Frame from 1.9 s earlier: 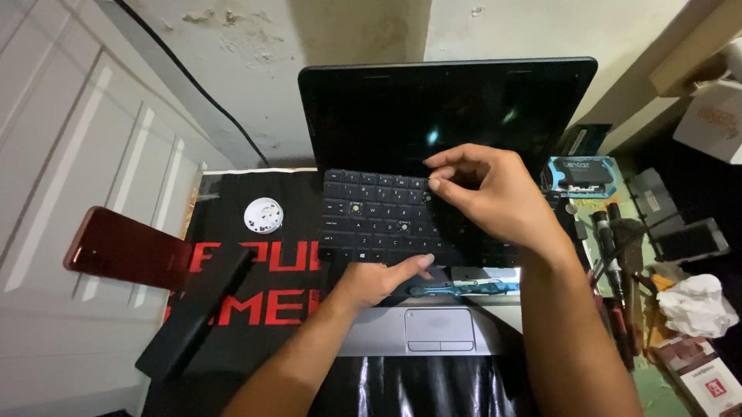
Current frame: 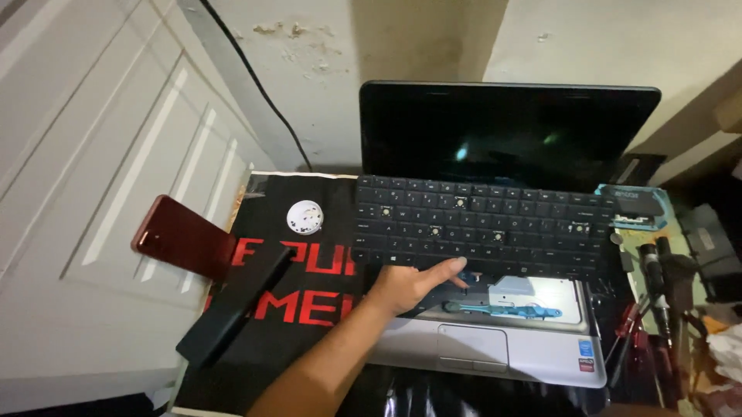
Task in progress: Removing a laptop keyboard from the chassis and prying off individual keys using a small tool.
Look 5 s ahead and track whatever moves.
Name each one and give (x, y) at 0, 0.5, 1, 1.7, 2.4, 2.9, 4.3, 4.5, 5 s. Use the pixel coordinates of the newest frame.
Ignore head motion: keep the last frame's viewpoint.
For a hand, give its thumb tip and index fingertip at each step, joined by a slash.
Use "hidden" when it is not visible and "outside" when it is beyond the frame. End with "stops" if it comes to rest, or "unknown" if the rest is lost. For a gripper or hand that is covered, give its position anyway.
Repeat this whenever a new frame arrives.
black laptop keyboard: (481, 228) (489, 229) (448, 187) (384, 158) (387, 161) (399, 171) (408, 172) (406, 171) (403, 177)
left hand: (459, 262)/(468, 271) (460, 262)/(465, 273) (413, 233)/(406, 263) (360, 205)/(363, 188) (365, 208)/(369, 195) (378, 209)/(389, 196) (386, 211)/(384, 191) (386, 206)/(393, 203) (390, 209)/(398, 224)

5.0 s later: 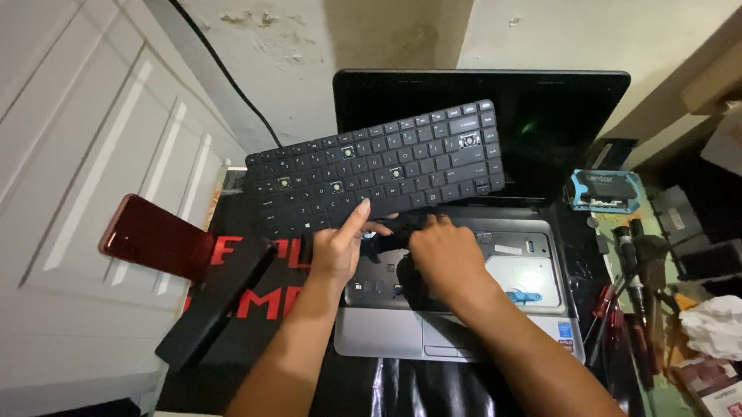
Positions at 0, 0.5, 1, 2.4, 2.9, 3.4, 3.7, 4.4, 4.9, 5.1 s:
black laptop keyboard: (378, 169) (379, 174) (399, 185) (451, 252) stops
small black keycap: hidden hidden hidden hidden (477, 231) (430, 227) (412, 222) (388, 211) stops
left hand: (373, 202)/(381, 217) (371, 199)/(383, 215) (388, 210)/(401, 215) (404, 222)/(467, 257) (408, 232)/(471, 271) (413, 229)/(434, 217) (406, 224)/(418, 215) (381, 214)/(396, 198) stops
right hand: (428, 249)/(427, 246) (439, 247)/(438, 244) (485, 269)/(485, 269) (491, 232)/(486, 228) (482, 232)/(485, 229) (446, 239)/(449, 236) (424, 241)/(427, 241) (560, 252)/(557, 243) (601, 403)/(610, 375) (621, 405)/(622, 381)

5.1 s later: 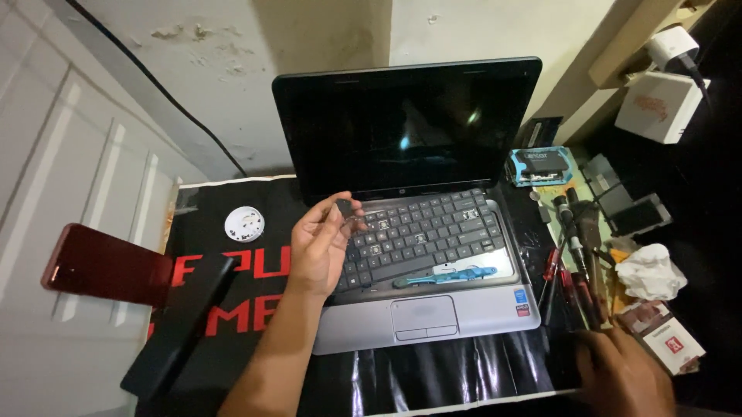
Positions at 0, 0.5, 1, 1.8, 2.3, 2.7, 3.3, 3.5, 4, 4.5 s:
blue toothbrush: (446, 276) (446, 276) (446, 276) (446, 276) (438, 264) (424, 193) (408, 221) (409, 220) (410, 224) (410, 228)
small black keycap: (344, 207) (344, 207) (343, 206) (346, 208) (362, 219) (356, 214) stops
left hand: (338, 213)/(350, 197) (338, 211)/(350, 196) (338, 212)/(348, 196) (339, 212)/(353, 199) (352, 221)/(368, 207) (349, 211)/(361, 201) (355, 213)/(354, 199) (357, 213)/(357, 200) stops
right hand: (577, 355)/(576, 333) (597, 342)/(595, 325) (537, 292)/(559, 284) (536, 290)/(546, 265) (472, 274)/(456, 259) (444, 205)/(431, 189) (421, 231)/(411, 218) stops

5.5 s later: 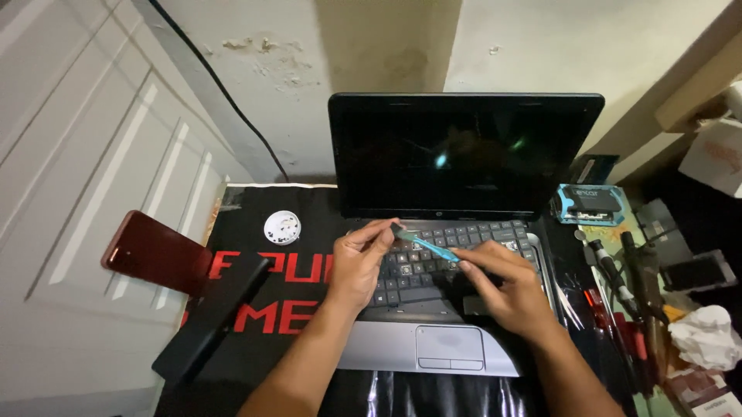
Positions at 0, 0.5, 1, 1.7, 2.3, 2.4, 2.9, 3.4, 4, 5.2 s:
blue toothbrush: (449, 255) (448, 259) (445, 261) (460, 259) (446, 260) (452, 260) (447, 257) (450, 253) (451, 252) (468, 240)
right hand: (460, 265)/(450, 252) (461, 267)/(451, 255) (459, 268)/(449, 255) (470, 270)/(460, 257) (460, 269)/(450, 255) (465, 269)/(455, 257) (460, 267)/(450, 253) (461, 264)/(453, 253) (472, 256)/(463, 245) (482, 249)/(474, 239)

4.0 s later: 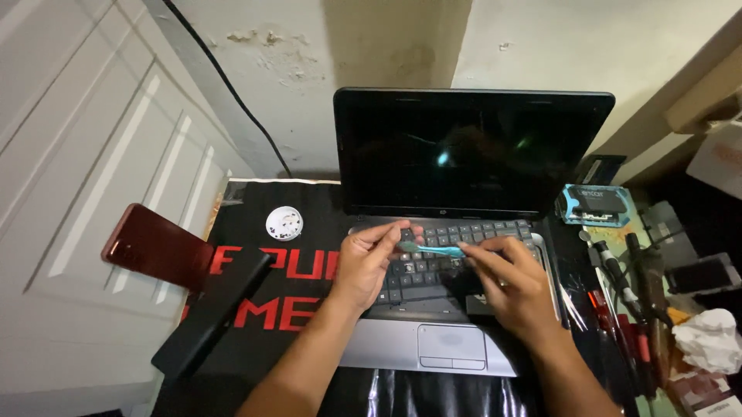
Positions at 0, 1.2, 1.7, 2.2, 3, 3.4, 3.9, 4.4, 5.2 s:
blue toothbrush: (454, 251) (472, 239) (465, 239) (450, 252) (451, 257) stops
left hand: (399, 227)/(408, 217) (401, 230)/(411, 220) (401, 233)/(405, 217) (398, 230)/(392, 209) (401, 233)/(396, 213) stops
right hand: (477, 256)/(468, 245) (487, 249)/(479, 238) (480, 255)/(475, 234) (462, 270)/(458, 246) (459, 273)/(457, 251) (463, 271)/(459, 259) (465, 271)/(460, 261) (464, 270)/(460, 263) (462, 274)/(458, 267)

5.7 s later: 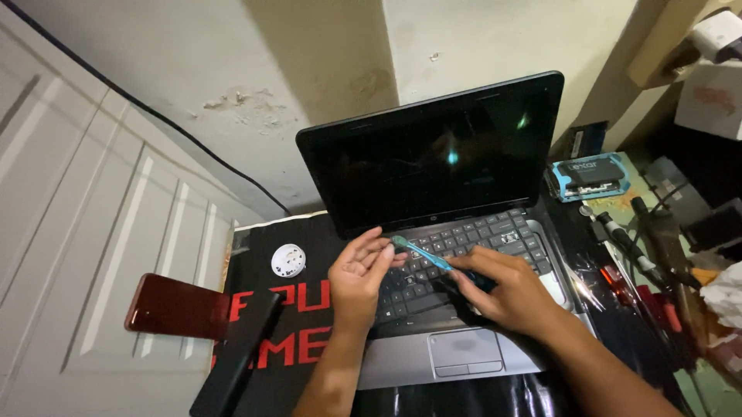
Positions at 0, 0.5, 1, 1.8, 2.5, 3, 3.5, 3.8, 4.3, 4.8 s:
blue toothbrush: (443, 264) (442, 264) (444, 259) (443, 262) (449, 250) (454, 244) (447, 251) (465, 235) (437, 319) (440, 327)
small black keycap: (393, 244) (390, 245) (393, 242) (393, 245) (402, 252) (400, 249) (400, 253) (385, 246) (373, 244) (412, 259)
left hand: (393, 251)/(381, 229) (391, 251)/(380, 233) (392, 248)/(391, 230) (394, 252)/(372, 224) (408, 260)/(385, 229) (406, 258)/(384, 229) (408, 259)/(386, 230) (393, 252)/(373, 228) (383, 248)/(373, 236) (413, 266)/(404, 260)
right hand: (454, 275)/(449, 267) (453, 276)/(447, 269) (455, 270)/(447, 260) (455, 273)/(446, 263) (463, 259)/(453, 251) (471, 252)/(462, 244) (467, 256)/(459, 247) (479, 246)/(470, 235) (454, 318)/(440, 306) (455, 331)/(450, 320)

